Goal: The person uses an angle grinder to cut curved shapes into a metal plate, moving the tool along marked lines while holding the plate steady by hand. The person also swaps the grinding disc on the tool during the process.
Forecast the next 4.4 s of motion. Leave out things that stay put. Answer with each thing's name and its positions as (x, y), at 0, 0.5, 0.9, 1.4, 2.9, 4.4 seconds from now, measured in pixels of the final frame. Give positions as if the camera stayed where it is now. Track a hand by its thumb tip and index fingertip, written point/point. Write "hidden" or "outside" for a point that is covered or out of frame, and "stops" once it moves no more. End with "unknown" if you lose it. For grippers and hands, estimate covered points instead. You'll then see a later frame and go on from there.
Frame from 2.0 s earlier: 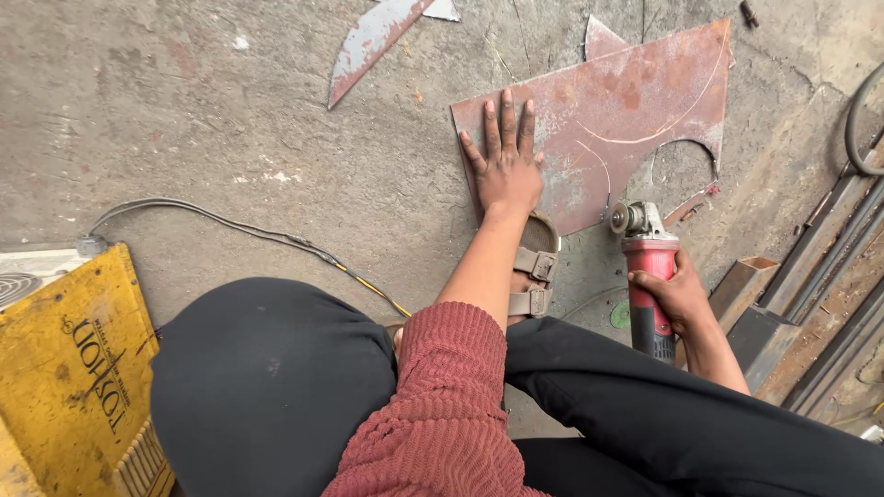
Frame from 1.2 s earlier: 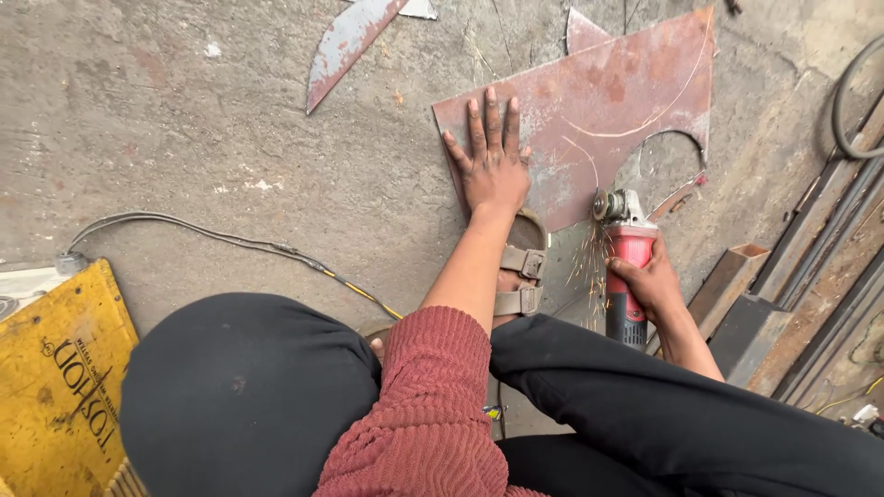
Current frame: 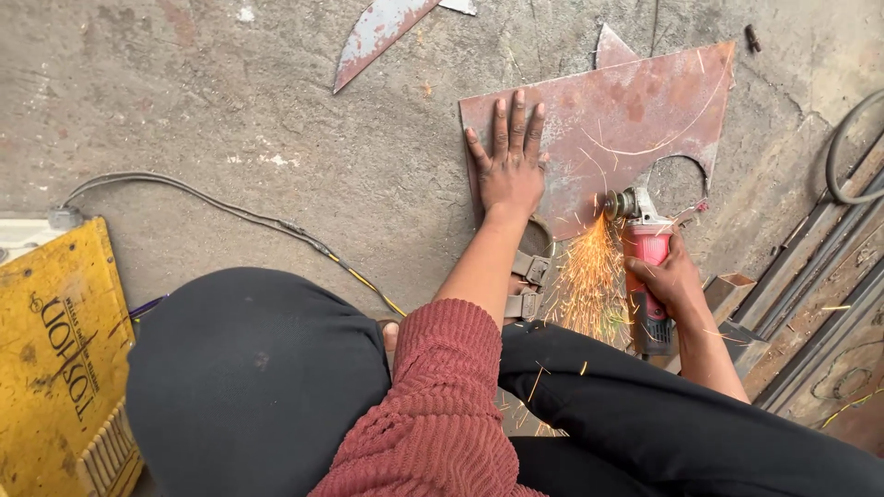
red angle grinder: (648, 266) (652, 262) (658, 256) (672, 248) (686, 223) (694, 191)
left hand: (543, 153)/(538, 105) (544, 152)/(543, 101) (545, 158)/(548, 103) (528, 149)/(536, 99) (513, 142)/(518, 88) (508, 140)/(513, 84)
right hand: (630, 265)/(662, 225) (633, 260)/(664, 220) (638, 256)/(674, 211) (652, 251)/(689, 199) (660, 229)/(699, 159) (666, 205)/(697, 122)

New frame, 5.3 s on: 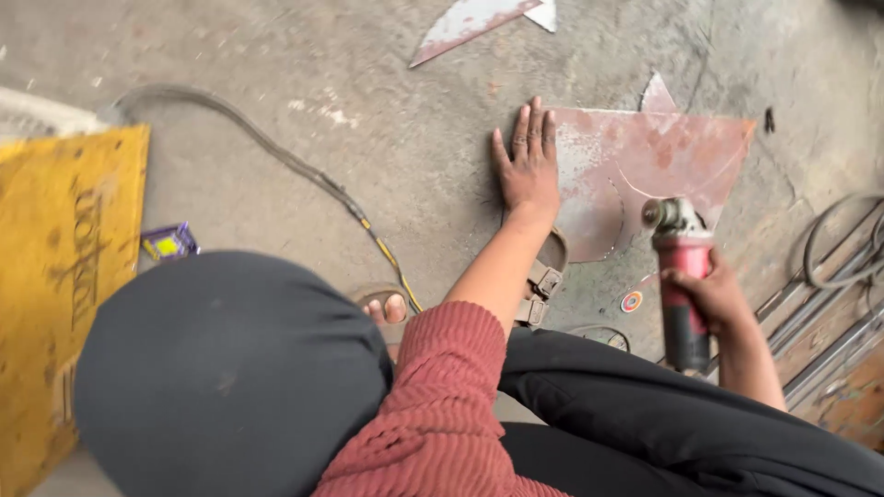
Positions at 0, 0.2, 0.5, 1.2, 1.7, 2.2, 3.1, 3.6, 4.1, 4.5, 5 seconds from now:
red angle grinder: (684, 279) (647, 320) (632, 324) (639, 318) (654, 298) (675, 278) (683, 252) (683, 249) (680, 244) (678, 254) (674, 298)
left hand: (542, 165)/(551, 110) (541, 173)/(572, 124) (536, 185)/(565, 127) (539, 183)/(570, 132) (540, 177)/(566, 130) (543, 173)/(562, 124) (539, 170)/(560, 123) (539, 167)/(562, 120) (543, 170)/(557, 120) (542, 178)/(557, 122) (536, 182)/(555, 128)
right hand: (664, 273)/(682, 245) (631, 313)/(647, 286) (617, 319)/(652, 284) (625, 316)/(675, 279) (638, 299)/(684, 247) (649, 283)/(692, 217) (662, 265)/(696, 194) (656, 264)/(690, 189) (653, 256)/(680, 178) (659, 268)/(687, 193) (660, 302)/(685, 254)

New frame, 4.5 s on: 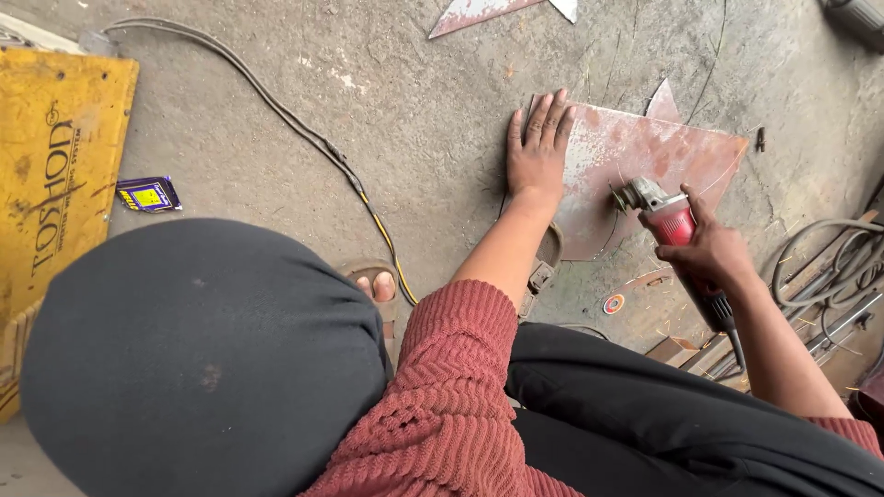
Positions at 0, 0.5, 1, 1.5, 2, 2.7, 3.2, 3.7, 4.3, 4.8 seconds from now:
red angle grinder: (680, 244) (672, 289) (651, 312) (652, 292) (652, 255) (654, 273) (664, 278) (690, 328) (714, 423) outside
left hand: (551, 160)/(570, 104) (545, 164)/(568, 109) (549, 189)/(547, 132) (545, 187)/(543, 132) (536, 189)/(536, 135) (546, 191)/(561, 140) (544, 188)/(553, 140) (638, 381)/(616, 362) (636, 467)/(613, 442) outside/(706, 451)
right hand: (660, 257)/(692, 184) (658, 292)/(684, 246) (636, 311)/(673, 271) (635, 299)/(673, 240) (634, 268)/(663, 201) (634, 280)/(668, 215) (650, 274)/(667, 239) (695, 331)/(695, 315) (742, 434)/(745, 420) outside

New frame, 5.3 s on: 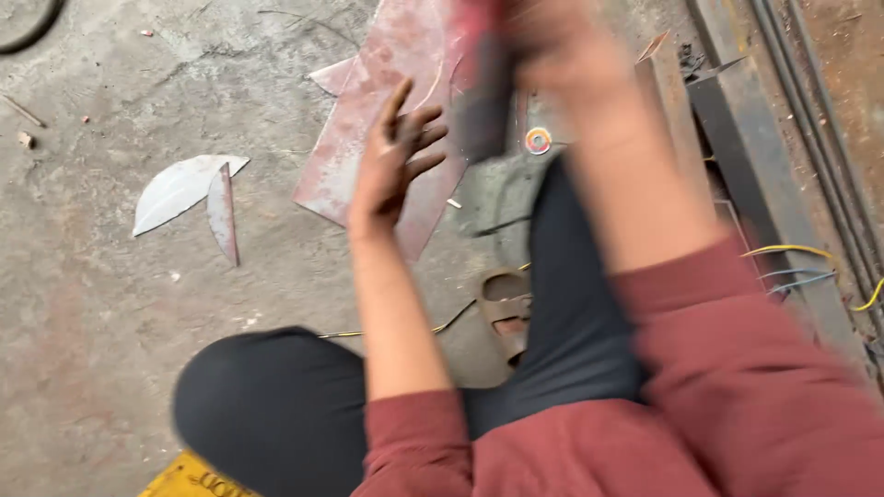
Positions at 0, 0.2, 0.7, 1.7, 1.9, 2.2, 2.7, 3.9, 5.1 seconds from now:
red angle grinder: (434, 76) (364, 95) (280, 170) (311, 225) (308, 225) (307, 220) (283, 178) (276, 260) (345, 226)
left hand: (422, 112)/(411, 81) (422, 174)/(404, 145) (362, 229)/(346, 216) (366, 215)/(365, 217) (366, 213)/(363, 215) (367, 210)/(366, 211) (343, 204)/(329, 194) (291, 225)/(158, 205) (318, 177)/(259, 171)

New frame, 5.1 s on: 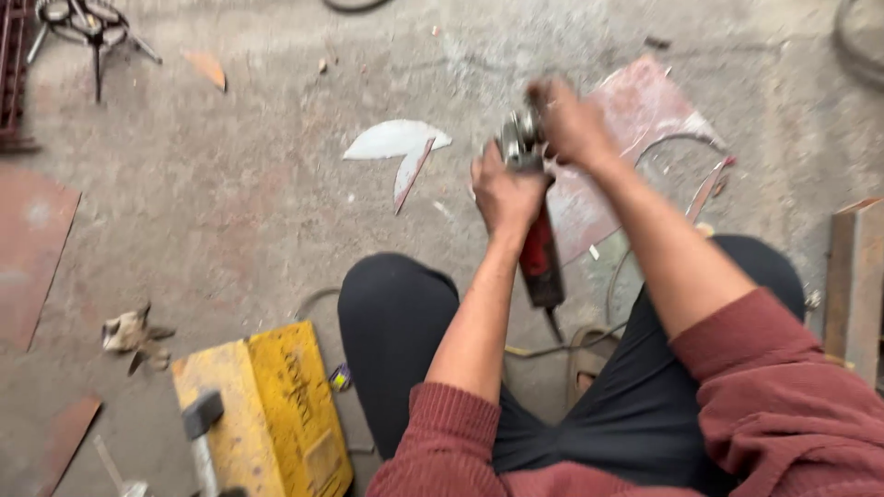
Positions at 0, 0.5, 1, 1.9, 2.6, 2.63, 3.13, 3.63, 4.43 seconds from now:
red angle grinder: (530, 214) (437, 181) (438, 180) (441, 177) (513, 158) (505, 162) (466, 173) (458, 162) (466, 166)
short square metal tube: hidden hidden hidden hidden (858, 313) (852, 285) (879, 309) (644, 190) (597, 224)
left hand: (541, 168)/(504, 147) (483, 154)/(471, 151) (576, 228)/(558, 215) (550, 199)/(517, 167) (529, 152)/(517, 121) (535, 152)/(522, 120) (522, 166)/(511, 136) (506, 152)/(523, 129) (515, 147)/(519, 118)
right hand: (543, 94)/(542, 103) (454, 256)/(459, 178) unknown

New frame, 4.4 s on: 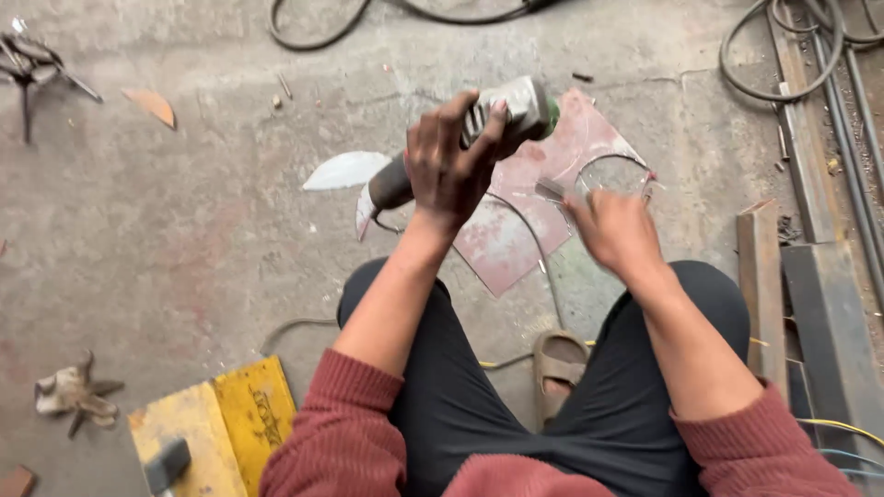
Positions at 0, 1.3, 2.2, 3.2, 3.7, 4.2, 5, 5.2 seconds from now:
red angle grinder: (456, 152) (467, 154) (467, 155) (458, 152) (461, 160) (458, 143) (479, 190) (478, 191)
short square metal tube: (573, 203) (797, 227) (765, 227) (806, 309) (800, 290) (566, 185) (541, 89) (578, 62)
left hand: (499, 132)/(504, 104) (515, 150)/(493, 116) (521, 158)/(498, 123) (492, 144)/(472, 111) (491, 151)/(481, 113) (487, 147)/(471, 103) (499, 161)/(453, 120) (495, 162)/(448, 125)
right hand: (595, 186)/(611, 197) (695, 219)/(660, 211) (750, 213)/(708, 197) (744, 312)/(762, 255) (570, 205)/(582, 198) (578, 212)/(593, 215) (526, 108)/(519, 97) (545, 77)/(529, 82)

